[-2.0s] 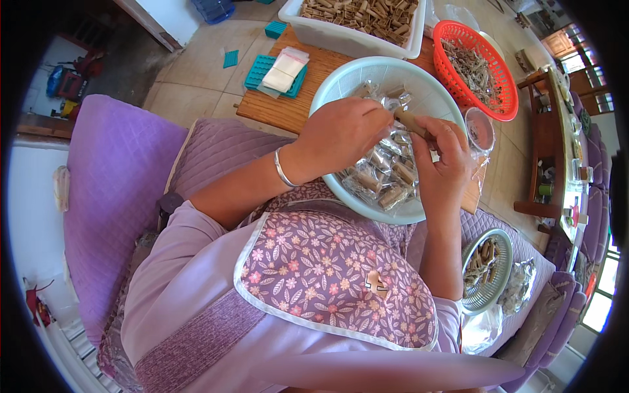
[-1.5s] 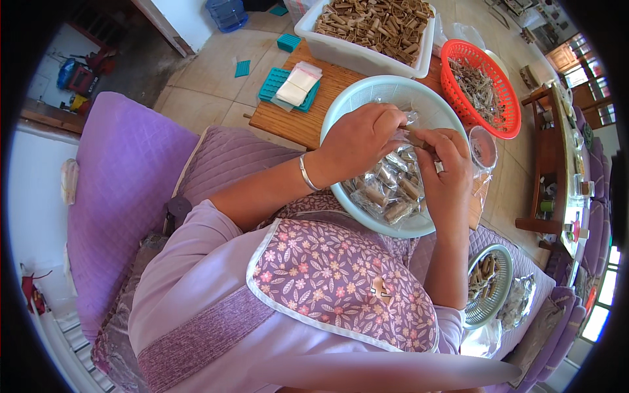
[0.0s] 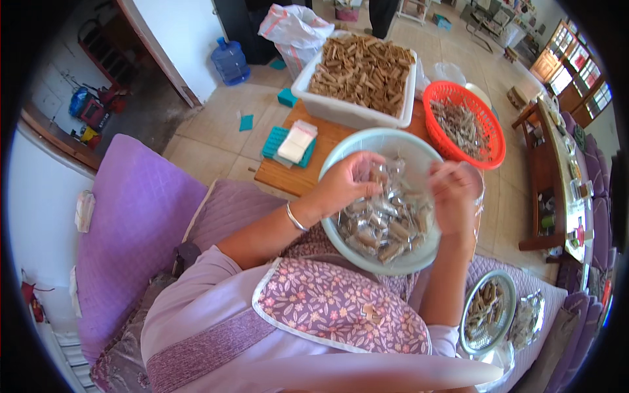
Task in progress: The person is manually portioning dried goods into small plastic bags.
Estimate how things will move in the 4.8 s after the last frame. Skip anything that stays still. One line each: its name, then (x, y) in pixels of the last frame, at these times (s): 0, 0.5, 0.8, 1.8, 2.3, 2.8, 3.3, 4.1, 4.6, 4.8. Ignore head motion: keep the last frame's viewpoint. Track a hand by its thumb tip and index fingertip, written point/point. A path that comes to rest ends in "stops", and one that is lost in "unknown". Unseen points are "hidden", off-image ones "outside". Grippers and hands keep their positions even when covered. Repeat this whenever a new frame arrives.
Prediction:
light blue plastic colander: (385, 200) (385, 200) (385, 200) (385, 200) (385, 200) (385, 200) (389, 202) (408, 171) (412, 172) (390, 207)
dried roll in a small clear bag: (379, 175) (388, 179) (386, 191) (389, 208) (383, 217) (411, 208) hidden hidden hidden hidden
left hand: (383, 190)/(385, 164) (388, 207)/(394, 163) (381, 221)/(395, 168) (381, 210)/(383, 191) (373, 207)/(377, 203) (368, 190)/(377, 190) (335, 173)/(332, 167) (325, 176)/(322, 157) (324, 176)/(321, 153) (332, 187)/(332, 178)
right hand: (446, 174)/(445, 168) (401, 185)/(402, 176) (400, 194)/(402, 194) (400, 207)/(403, 203) (406, 207)/(412, 193) (428, 208)/(432, 200) (427, 252)/(435, 243) (445, 253)/(456, 239) (452, 255)/(463, 241) (433, 263)/(440, 249)

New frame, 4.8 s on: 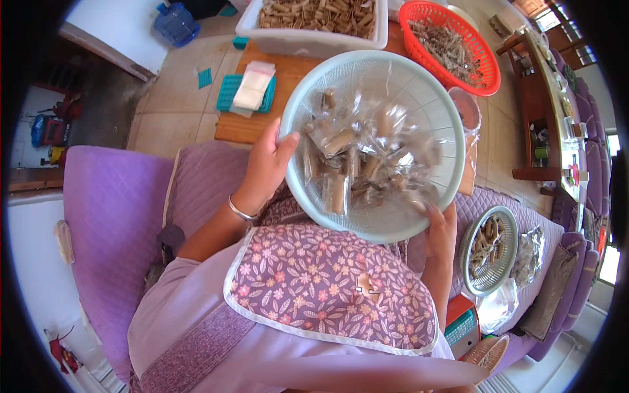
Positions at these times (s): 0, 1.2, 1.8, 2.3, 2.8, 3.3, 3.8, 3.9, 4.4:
light blue plastic colander: (371, 146) (374, 152) (366, 147) (376, 150) (378, 146) (385, 132) (389, 119) (374, 146) (383, 138)
left hand: (298, 134)/(296, 122) (304, 136)/(302, 124) (286, 140)/(285, 124) (301, 138)/(301, 127) (300, 140)/(297, 120) (291, 135)/(289, 122) (293, 137)/(288, 119) (297, 140)/(293, 125) (310, 126)/(305, 124)
right hand: (429, 204)/(435, 186) (427, 206)/(432, 189) (429, 202)/(433, 187) (433, 205)/(440, 187) (435, 201)/(439, 187) (443, 201)/(455, 185) (439, 198)/(449, 180) (433, 199)/(441, 183) (437, 191)/(443, 176)

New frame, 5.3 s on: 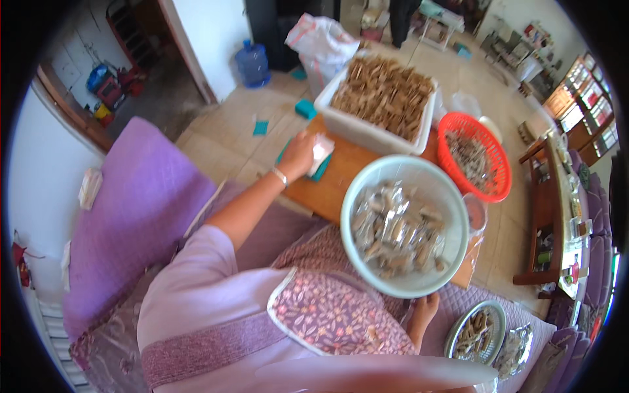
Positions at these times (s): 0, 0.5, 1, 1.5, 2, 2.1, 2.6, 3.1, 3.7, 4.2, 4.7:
teal plastic grid tray: (304, 161) (299, 156) (332, 150) stops
stack of small plastic bags: (318, 152) (324, 151) (365, 160) (378, 156) (358, 159) stops
large clear zip bag: outside outside outside outside outside outside outside (479, 390) (500, 270) (425, 158) (402, 164)
left hand: (311, 148)/(314, 139) (326, 161)/(326, 143) (363, 164)/(368, 150) (362, 165)/(374, 151) (350, 151)/(357, 141) (357, 157)/(364, 147) (361, 169)/(367, 158) (393, 176)/(399, 168) (440, 236)/(442, 202) (404, 167)/(402, 142) (403, 209)/(412, 179)
right hand: (424, 288)/(425, 287) (415, 285)/(418, 283) (413, 288)/(418, 280) (421, 294)/(424, 291) (453, 331)/(458, 323) (464, 345)/(469, 340) outside outside (557, 281)/(561, 261) (509, 197)/(519, 190) (430, 188)/(449, 172)

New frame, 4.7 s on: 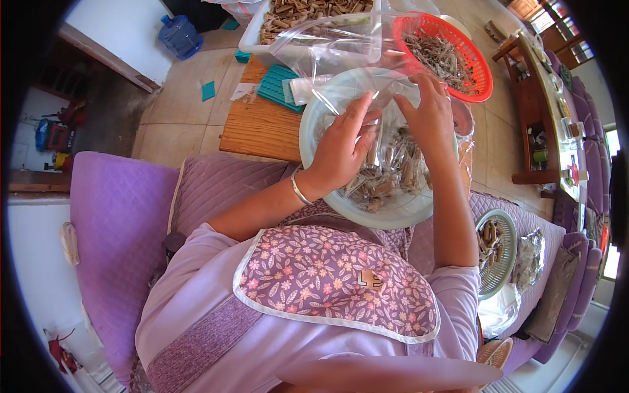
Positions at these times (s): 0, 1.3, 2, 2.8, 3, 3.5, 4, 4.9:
large clear zip bag: (352, 79) (341, 97) (347, 57) (338, 57) (354, 69) (374, 76) (359, 68) (360, 56)
left hand: (370, 130)/(370, 93) (318, 66)/(315, 60) (306, 57)/(314, 57) (356, 79)/(363, 63) (356, 77)/(368, 62) (364, 62)/(376, 44) (350, 30)/(359, 10) (346, 42)/(354, 27)
right hand: (397, 99)/(415, 76) (369, 124)/(378, 109) (376, 49)/(374, 39) (371, 44)/(363, 37) (381, 44)/(375, 34) (390, 73)/(384, 62) (388, 77)/(374, 56) (417, 176)/(417, 144)

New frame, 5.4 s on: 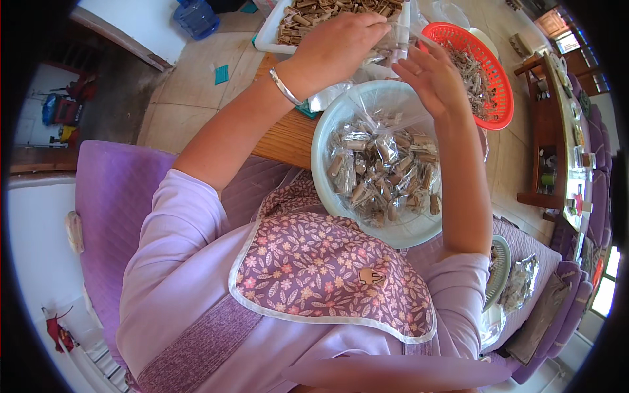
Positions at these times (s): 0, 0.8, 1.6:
handful of wrapped dried rolls: (389, 44) (376, 43) hidden
handful of wrapped dried rolls: hidden (356, 155) (358, 54)
left hand: (368, 42)/(384, 27) (353, 45)/(364, 29) (343, 42)/(370, 17)
right hand: (413, 54)/(409, 42) (361, 167)/(359, 138) (360, 36)/(360, 31)

